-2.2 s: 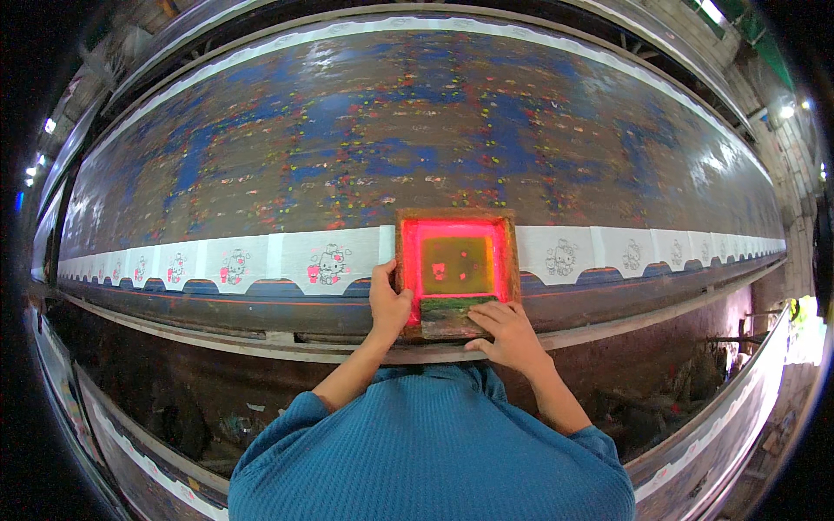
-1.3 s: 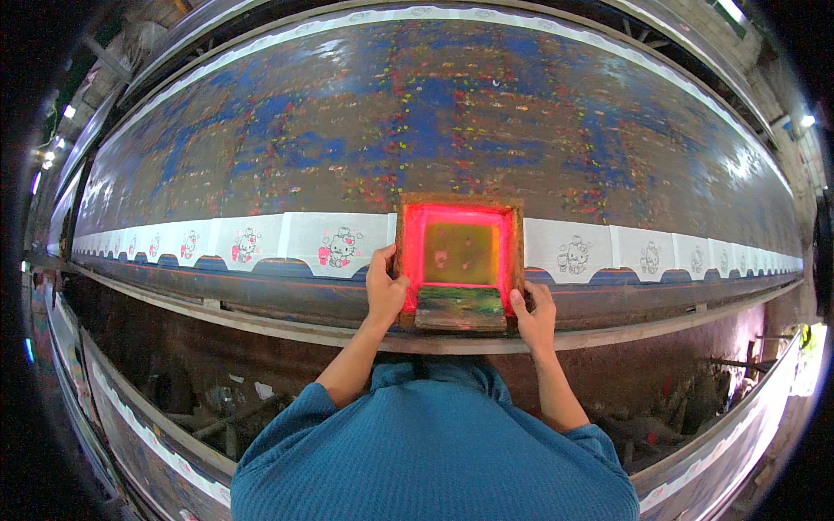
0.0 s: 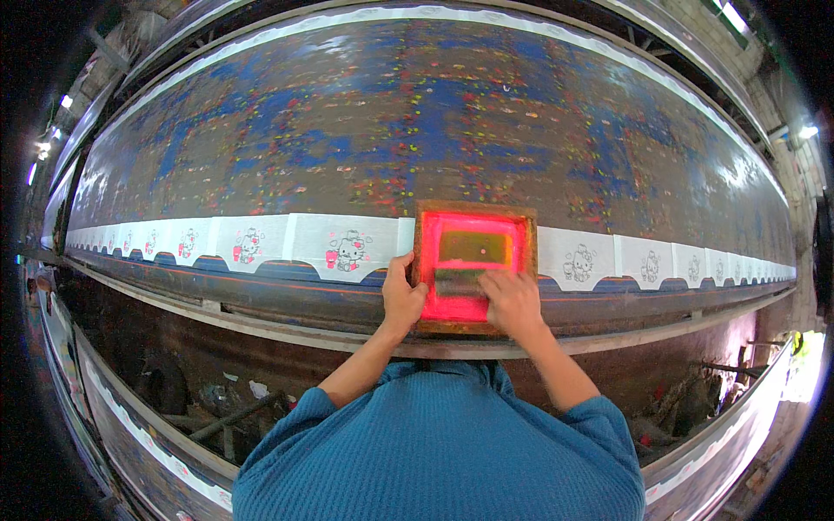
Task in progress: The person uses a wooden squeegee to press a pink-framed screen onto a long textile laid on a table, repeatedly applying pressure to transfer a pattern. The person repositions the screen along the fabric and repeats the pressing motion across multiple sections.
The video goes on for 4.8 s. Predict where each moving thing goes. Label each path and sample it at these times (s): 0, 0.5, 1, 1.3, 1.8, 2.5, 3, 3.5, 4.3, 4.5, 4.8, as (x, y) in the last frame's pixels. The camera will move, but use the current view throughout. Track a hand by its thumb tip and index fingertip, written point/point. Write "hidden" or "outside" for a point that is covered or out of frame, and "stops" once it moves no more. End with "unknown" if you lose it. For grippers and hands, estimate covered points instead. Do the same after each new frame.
wooden printing screen with pink ink: (474, 267) (474, 269) (483, 267) (553, 268) (572, 273) (570, 271) (573, 271) (570, 272) (637, 273) stops
paint-stained wooden squeegee: (472, 281) (475, 261) (483, 316) (552, 314) (571, 313) (576, 306) (576, 246) (579, 307) (638, 308) stops
left hand: (420, 281)/(410, 255) (421, 281)/(411, 253) (425, 282)/(418, 250) (496, 283)/(490, 253) (523, 284)/(516, 257) (524, 284)/(518, 261) (526, 284)/(520, 260) (525, 285)/(518, 260) (601, 285)/(598, 261) stops
right hand: (492, 293)/(486, 280) (497, 272)/(488, 260) (535, 297)/(545, 286) (597, 295)/(598, 287) (611, 293)/(613, 287) (591, 320)/(589, 303) (592, 258)/(588, 245) (589, 319)/(588, 302) (666, 292)/(665, 286) stops

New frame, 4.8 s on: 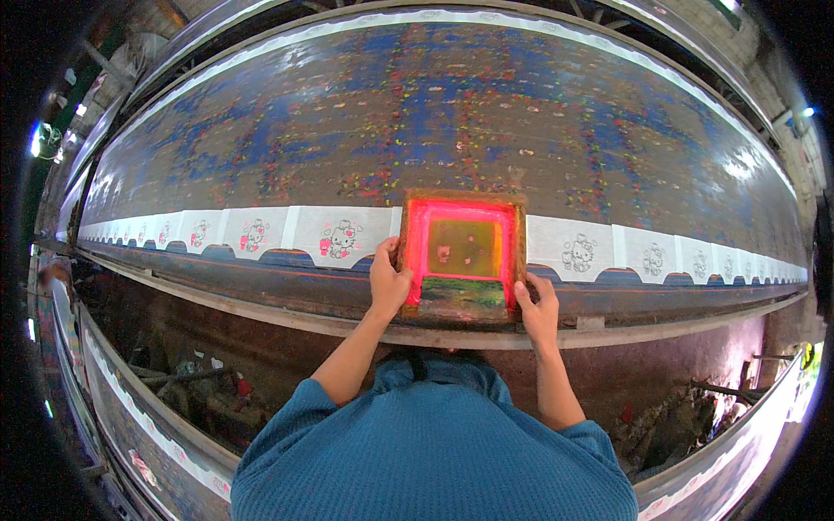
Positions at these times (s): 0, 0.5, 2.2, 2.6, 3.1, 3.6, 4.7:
wooden printing screen with pink ink: (461, 258) (466, 259) (467, 263) (558, 260) (568, 265) stops
paint-stained wooden squeegee: (463, 300) (462, 300) (471, 306) (562, 302) (569, 302) (582, 304) (579, 237)
left hand: (407, 265)/(394, 237) (410, 267)/(400, 242) (414, 270)/(405, 241) (508, 269)/(500, 242) (519, 270)/(511, 247) (525, 271)/(516, 248) (526, 275)/(519, 248)
right hand: (517, 283)/(527, 275) (479, 326)/(477, 301) (523, 291)/(531, 288) (606, 287)/(610, 282) (612, 291)/(614, 286) (593, 327)/(597, 307) (593, 249)/(590, 237)

